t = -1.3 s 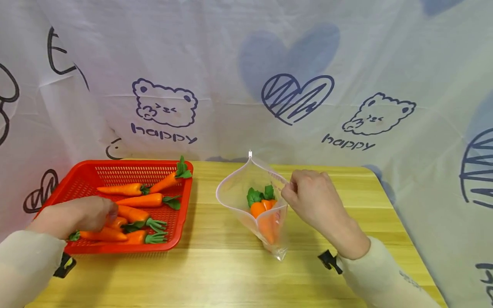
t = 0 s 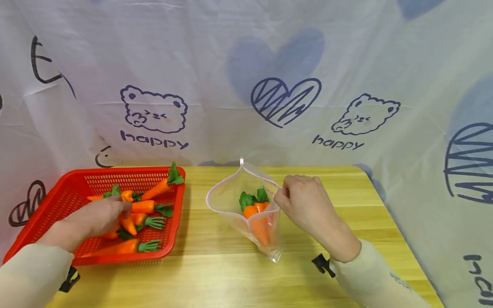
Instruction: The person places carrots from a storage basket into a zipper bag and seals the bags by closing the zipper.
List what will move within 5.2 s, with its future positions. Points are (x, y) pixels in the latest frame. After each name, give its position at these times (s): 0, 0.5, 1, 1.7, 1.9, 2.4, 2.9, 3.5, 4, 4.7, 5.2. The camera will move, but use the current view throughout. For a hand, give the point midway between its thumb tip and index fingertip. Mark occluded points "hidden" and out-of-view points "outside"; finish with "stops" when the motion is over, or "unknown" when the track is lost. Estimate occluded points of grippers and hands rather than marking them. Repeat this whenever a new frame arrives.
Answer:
clear zipper bag: (250, 211) (249, 212) (249, 212) (247, 212) (247, 212) (248, 213) (248, 213) (250, 212) (252, 213) (260, 235) (270, 229)
toy carrot with green leaves: (123, 217) (122, 213) (119, 200) (130, 209) (132, 205) (137, 193) (140, 187) (178, 208) (208, 226) (256, 226) (268, 220)
left hand: (129, 214) (126, 212) (117, 205) (137, 209) (139, 206) (142, 194) (145, 188) (179, 201) (209, 209) (247, 209) (251, 211)
right hand: (284, 195) (282, 196) (282, 197) (279, 197) (279, 198) (281, 199) (281, 197) (282, 193) (277, 193) (266, 201) (276, 195)

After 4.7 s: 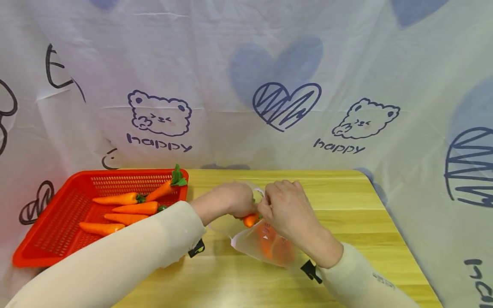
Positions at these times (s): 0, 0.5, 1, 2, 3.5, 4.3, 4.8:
clear zipper bag: (260, 235) (270, 229) (275, 216) (245, 208) stops
toy carrot with green leaves: (253, 218) (263, 213) (252, 205) stops
toy carrot with green leaves: (102, 228) (102, 228) (102, 228) (102, 228) (102, 228) (113, 226) (141, 201)
left hand: (248, 210) (252, 212) (230, 214) (207, 187) (130, 197) (117, 222) (146, 205)
right hand: (267, 201) (276, 196) (290, 184) (274, 184) (269, 188) (271, 192) (270, 193)

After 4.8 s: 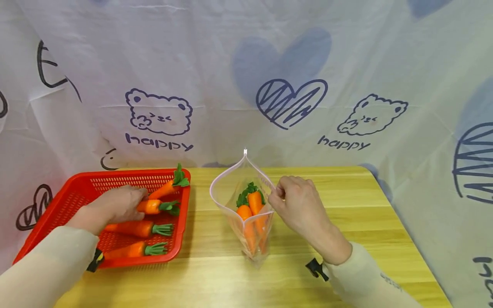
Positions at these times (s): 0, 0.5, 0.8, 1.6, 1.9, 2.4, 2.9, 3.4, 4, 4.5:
clear zipper bag: (248, 208) (245, 209) (248, 209) (248, 209) (249, 210) (250, 210) (251, 212) (250, 212) (250, 216) (246, 226)
toy carrot with green leaves: (143, 207) (146, 210) (151, 198) (150, 198) (152, 198) (142, 193) (136, 188) (152, 186) (202, 207) (239, 214)
left hand: (148, 207) (150, 210) (158, 197) (153, 195) (152, 198) (145, 196) (136, 191) (156, 190) (204, 204) (236, 210)
right hand: (276, 195) (272, 196) (276, 196) (275, 196) (276, 197) (277, 197) (280, 198) (277, 197) (270, 198) (266, 199)

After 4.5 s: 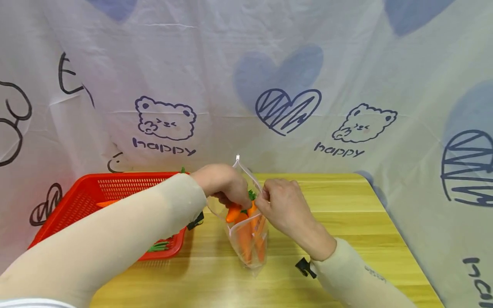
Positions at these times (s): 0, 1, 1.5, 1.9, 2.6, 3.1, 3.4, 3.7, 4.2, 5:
clear zipper bag: (245, 222) (247, 221) (250, 216) stops
toy carrot with green leaves: (238, 210) (250, 213) (260, 227) stops
toy carrot with green leaves: (167, 192) (167, 192) hidden hidden (167, 192) (169, 190) (162, 183) (151, 191) (147, 206) (148, 195)
left hand: (235, 208) (242, 208) (208, 196) (182, 179) (168, 192) (171, 191) (164, 185) (154, 192) (149, 201) (150, 195)
right hand: (264, 198) (267, 196) (275, 192) (278, 193) (280, 196) (279, 197) stops

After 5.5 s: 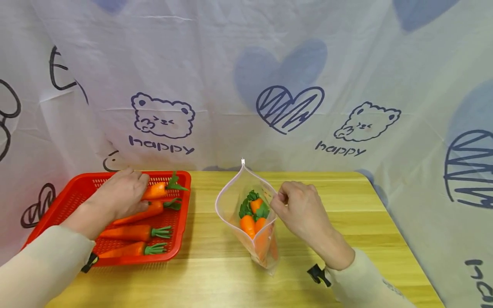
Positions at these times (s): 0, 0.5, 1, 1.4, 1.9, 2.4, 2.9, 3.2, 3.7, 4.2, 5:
clear zipper bag: (251, 217) (252, 218) (252, 217) (250, 217) (251, 218) (250, 227) (250, 224) (255, 217) (260, 211) (256, 212) (256, 211)
toy carrot with green leaves: (149, 192) (156, 199) (164, 199) (178, 195) (202, 222) (235, 224) (249, 224) (253, 215) stops
left hand: (151, 195) (159, 198) (164, 201) (177, 199) (206, 212) (235, 214) (242, 209) (220, 198) (224, 196) (224, 198) (141, 189)
right hand: (279, 200) (279, 200) (279, 199) (273, 198) (272, 198) (265, 201) (268, 200) (280, 196) (294, 187) (288, 192) (292, 195)

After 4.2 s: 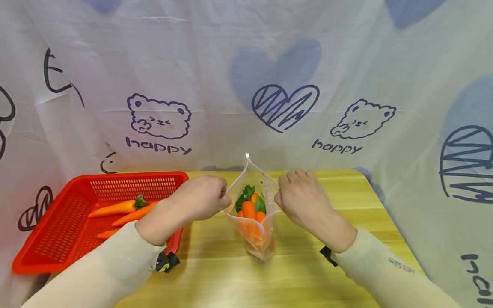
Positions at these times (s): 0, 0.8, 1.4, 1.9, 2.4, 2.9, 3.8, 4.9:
toy carrot with green leaves: (116, 208) (116, 208) hidden hidden (141, 200) (144, 189) (158, 185) (225, 210)
left hand: (221, 197) (138, 190) unknown
right hand: (284, 190) (288, 193) (288, 194) (286, 195) (285, 195) (284, 196) (285, 196) (273, 194)

